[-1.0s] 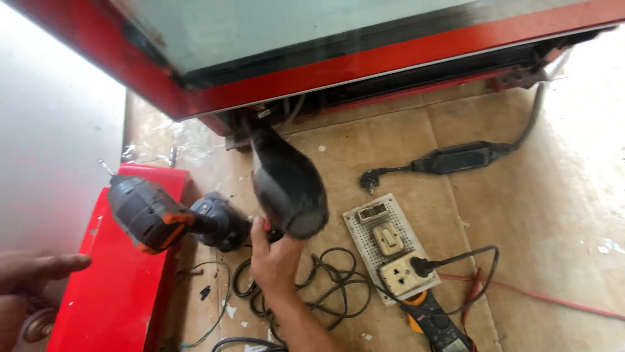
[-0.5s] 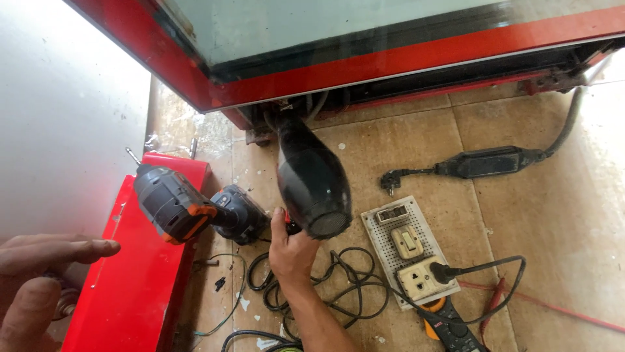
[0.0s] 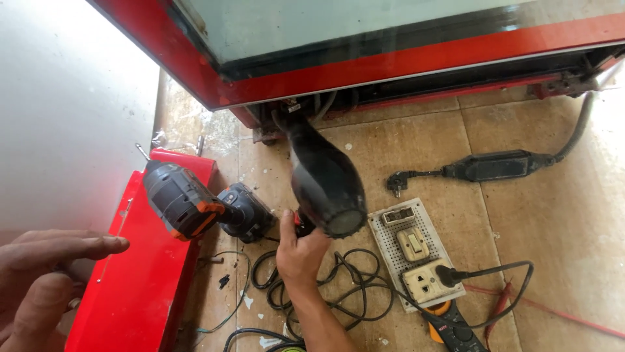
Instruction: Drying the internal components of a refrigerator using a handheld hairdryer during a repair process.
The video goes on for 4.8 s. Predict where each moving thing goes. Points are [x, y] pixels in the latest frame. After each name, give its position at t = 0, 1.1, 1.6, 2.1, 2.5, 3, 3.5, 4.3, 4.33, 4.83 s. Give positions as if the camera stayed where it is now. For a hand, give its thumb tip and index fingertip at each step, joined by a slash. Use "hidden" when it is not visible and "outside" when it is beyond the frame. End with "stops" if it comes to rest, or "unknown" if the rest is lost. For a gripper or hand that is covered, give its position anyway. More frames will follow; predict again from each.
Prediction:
black hair dryer: [323, 179] [320, 183] [323, 183] [327, 187] [321, 180] [325, 182] [335, 179] [358, 169] [358, 168] [374, 180]
left hand: [58, 275]/[95, 248] [49, 266]/[91, 248] [54, 270]/[95, 248] [53, 277]/[88, 245] [45, 280]/[84, 248] [49, 280]/[86, 250] [45, 283]/[86, 252] [49, 274]/[90, 248] [49, 274]/[91, 247] [95, 270]/[109, 257]
right hand: [286, 214]/[299, 205] [281, 222]/[299, 207] [283, 218]/[299, 206] [283, 221]/[293, 213] [283, 219]/[294, 212] [283, 219]/[298, 208] [287, 217]/[304, 201] [308, 205]/[323, 191] [308, 206]/[321, 191] [320, 211]/[337, 196]

